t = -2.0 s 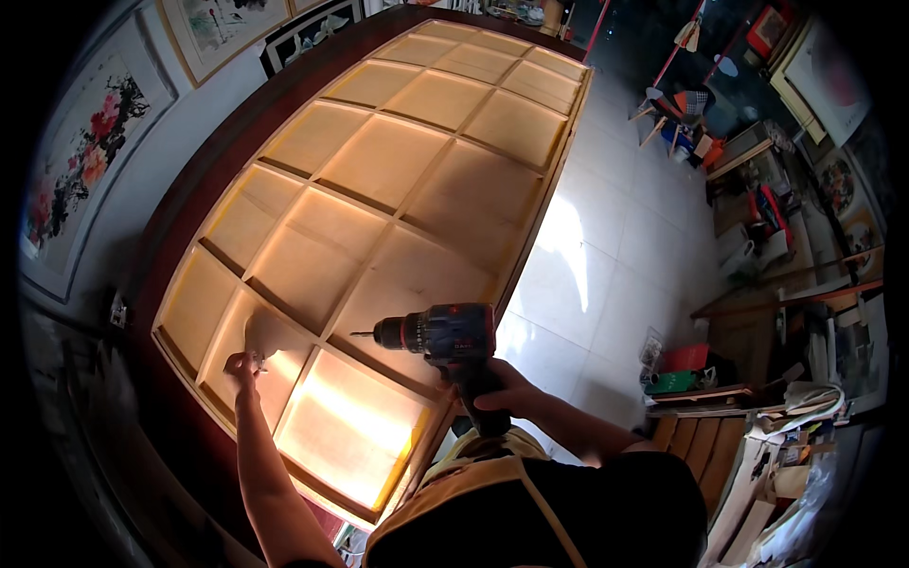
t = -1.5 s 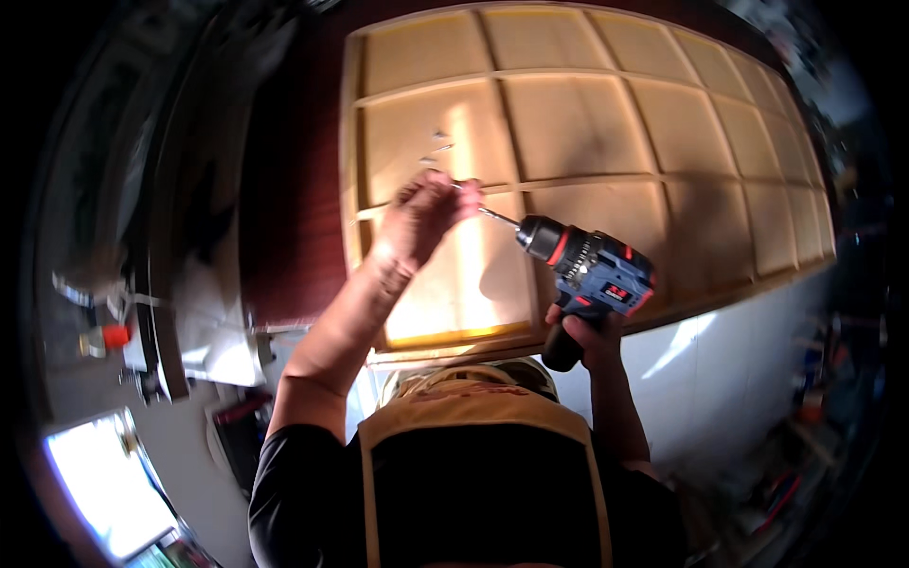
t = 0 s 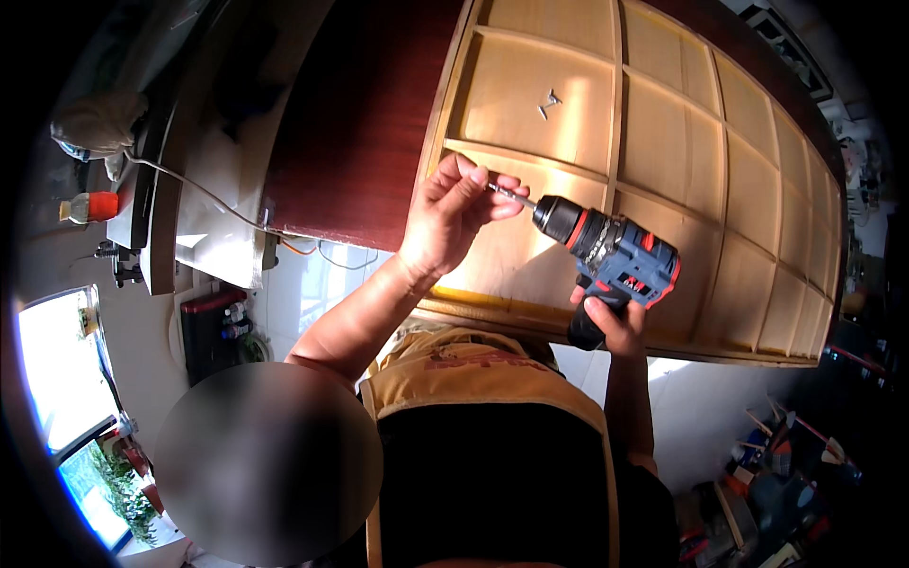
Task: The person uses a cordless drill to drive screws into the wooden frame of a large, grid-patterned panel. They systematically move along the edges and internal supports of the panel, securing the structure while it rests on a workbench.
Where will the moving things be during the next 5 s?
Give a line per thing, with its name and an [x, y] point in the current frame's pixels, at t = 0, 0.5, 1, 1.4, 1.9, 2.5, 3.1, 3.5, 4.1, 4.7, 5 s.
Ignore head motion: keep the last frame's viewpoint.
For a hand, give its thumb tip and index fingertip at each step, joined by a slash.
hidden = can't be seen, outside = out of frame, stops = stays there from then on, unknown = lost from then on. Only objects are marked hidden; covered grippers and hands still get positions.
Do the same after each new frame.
blue and black cordless drill: [619, 258] [625, 262] [680, 121] [643, 63] [589, 12] [560, 5] stops
silver screw: [493, 186] [522, 152] [601, 25] [564, 1] outside outside stops
left hand: [475, 169]/[483, 179] [514, 133]/[514, 148] [497, 17]/[473, 1] [470, 16]/[459, 9] [478, 13]/[464, 9] [478, 13]/[461, 8] [470, 12]/[457, 8] [461, 9]/[449, 4] [464, 11]/[454, 7] stops
right hand: [587, 301]/[591, 272] [576, 281]/[581, 255] [663, 145]/[632, 130] [635, 78]/[610, 78] [584, 15]/[567, 25] [550, 4]/[539, 18] [550, 6]/[540, 18] [548, 4]/[536, 17] [547, 5]/[540, 18] [549, 4]/[542, 17] [556, 3]/[545, 16]

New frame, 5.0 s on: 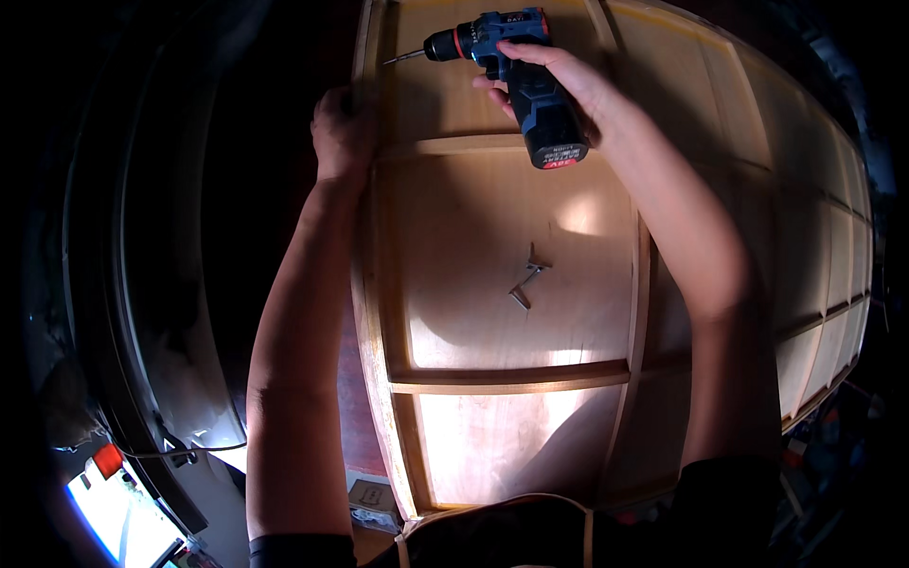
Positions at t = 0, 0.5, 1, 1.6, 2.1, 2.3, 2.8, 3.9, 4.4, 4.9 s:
blue and black cordless drill: [508, 41] [508, 44] [509, 43] [501, 41] [494, 41] [489, 41] [576, 67] [628, 510] [590, 525] [552, 480]
silver screw: [520, 300] [520, 300] [520, 300] [520, 300] [520, 300] [520, 300] [520, 300] [481, 483] [461, 499] [438, 444]
left hand: [368, 96]/[357, 91] [364, 101]/[353, 89] [370, 98]/[357, 91] [368, 98]/[357, 92] [371, 97]/[358, 92] [369, 98]/[356, 91] [371, 92]/[342, 78] [458, 489]/[472, 483] [446, 499]/[457, 501] [410, 417]/[370, 391]
right hand: [500, 49]/[490, 72] [494, 57]/[481, 78] [491, 60]/[487, 78] [483, 60]/[484, 80] [478, 61]/[476, 80] [473, 61]/[472, 80] [558, 88]/[523, 102] [591, 540]/[582, 514] [562, 542]/[560, 532] [534, 504]/[519, 493]

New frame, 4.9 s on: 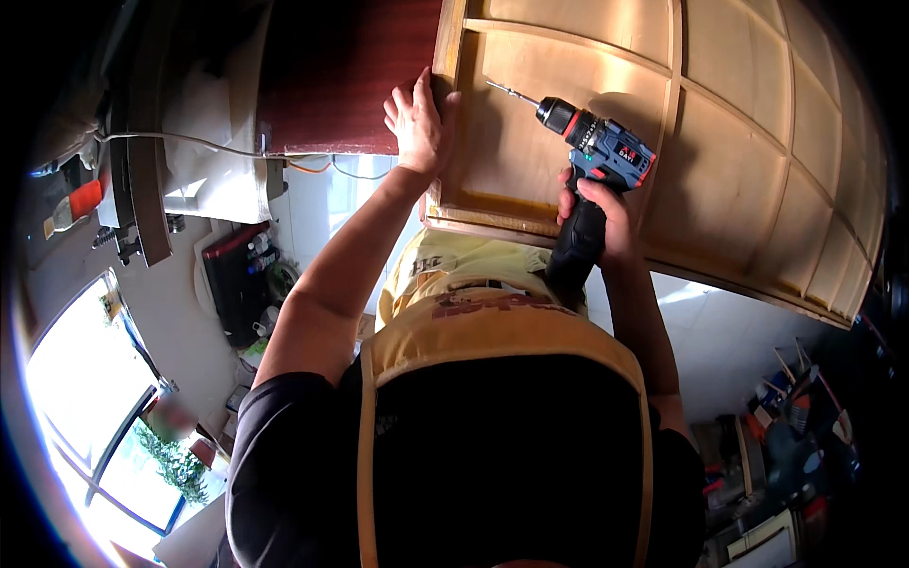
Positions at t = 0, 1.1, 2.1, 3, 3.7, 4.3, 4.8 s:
blue and black cordless drill: [605, 153] [660, 204] [646, 225] [766, 387] [816, 387] [857, 328] [861, 339]
silver screw: [496, 85] [587, 106] [585, 118] [794, 336] [833, 354] [865, 295] [869, 309]
left hand: [458, 97]/[423, 71] [479, 234]/[492, 207] [464, 213]/[470, 177] [747, 305]/[770, 301] [804, 299]/[818, 281] [783, 287]/[795, 272] [846, 307]/[855, 295]
right hand: [584, 184]/[564, 179] [634, 228]/[614, 211] [621, 258]/[600, 232] [752, 396]/[755, 376] [810, 393]/[810, 381] [852, 340]/[849, 328] [857, 350]/[854, 339]

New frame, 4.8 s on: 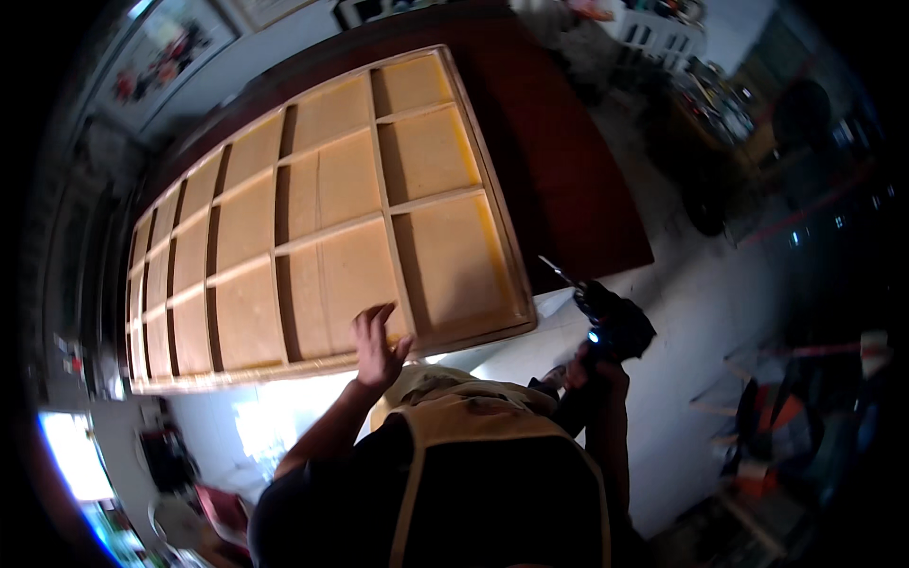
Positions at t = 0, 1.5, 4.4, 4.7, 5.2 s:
blue and black cordless drill: [615, 328] [703, 90] [406, 66] stops
silver screw: [545, 261] [660, 76] [459, 65] stops
left hand: [413, 337]/[393, 304] [597, 134]/[580, 129] [478, 66]/[471, 76] stops
right hand: [604, 366]/[581, 353] [713, 100]/[701, 103] [411, 48]/[417, 56] stops

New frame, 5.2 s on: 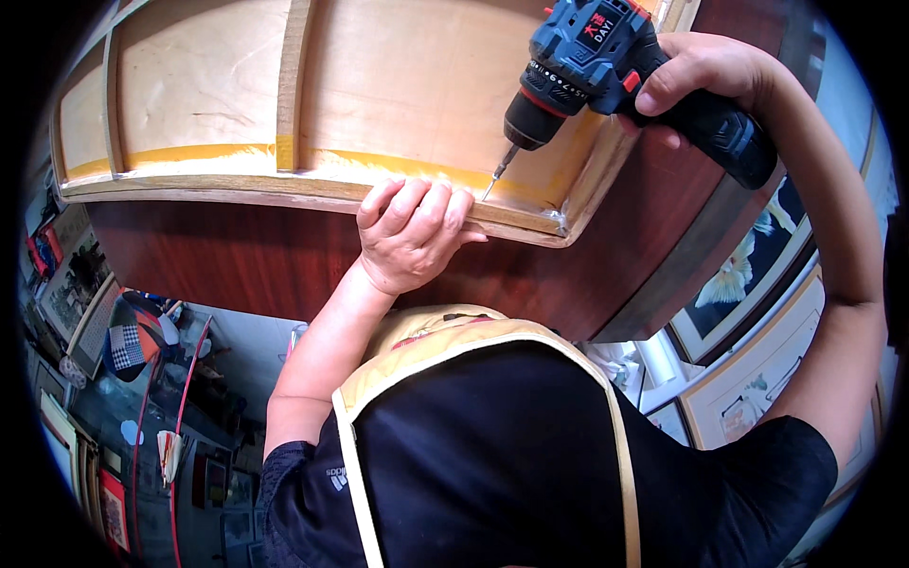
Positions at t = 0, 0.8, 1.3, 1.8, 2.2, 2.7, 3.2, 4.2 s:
blue and black cordless drill: [596, 57] [595, 49] [591, 59] [589, 60] [579, 62] [570, 67] [611, 99] [340, 376]
silver screw: [489, 189] [473, 176] [469, 186] [465, 189] [463, 193] [461, 193] hidden hidden
left hand: [484, 231]/[466, 192] [446, 225]/[421, 186] [446, 223]/[421, 189] [448, 227]/[420, 186] [446, 224]/[421, 186] [446, 223]/[422, 184] [446, 219]/[424, 184] [269, 351]/[237, 340]
right hand: [647, 114]/[621, 109] [644, 106]/[614, 100] [637, 118]/[613, 113] [633, 134]/[623, 131] [623, 134]/[617, 132] [609, 136]/[613, 139] [648, 199]/[621, 168] [363, 402]/[344, 385]

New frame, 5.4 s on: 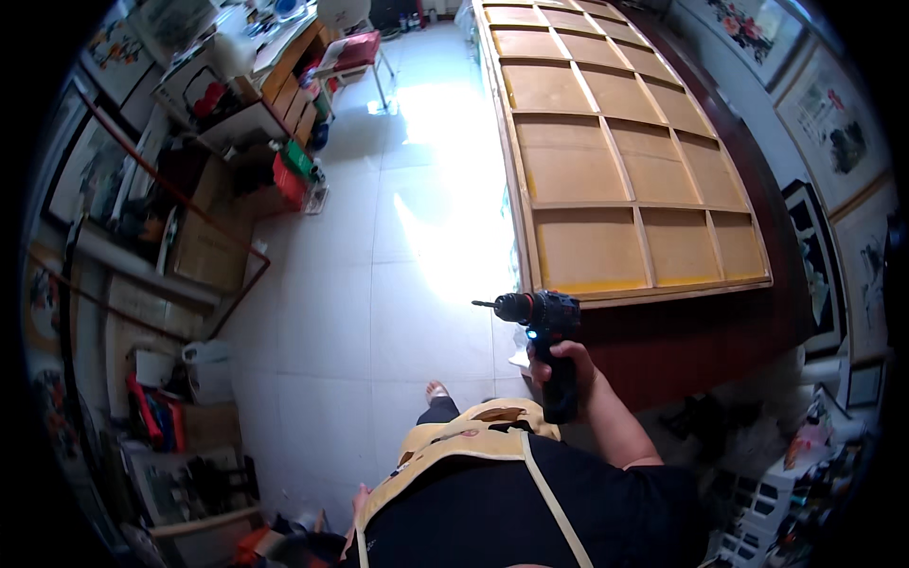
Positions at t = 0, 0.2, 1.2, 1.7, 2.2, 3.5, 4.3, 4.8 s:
blue and black cordless drill: [550, 318] [548, 318] [600, 232] [534, 86] [528, 34] [492, 12] [419, 65] [450, 91]
left hand: [358, 474]/[370, 480] [326, 357]/[333, 368] [519, 159]/[508, 167] [458, 94]/[461, 113] [470, 15]/[473, 22] [560, 15]/[561, 14] [577, 70]/[577, 71] [599, 102]/[600, 103]
right hand: [558, 350]/[533, 355] [553, 349]/[527, 348] [588, 249]/[574, 243] [525, 95]/[514, 97] [520, 39]/[512, 41] [476, 6]/[479, 13] [407, 55]/[418, 60] [433, 75]/[447, 85]

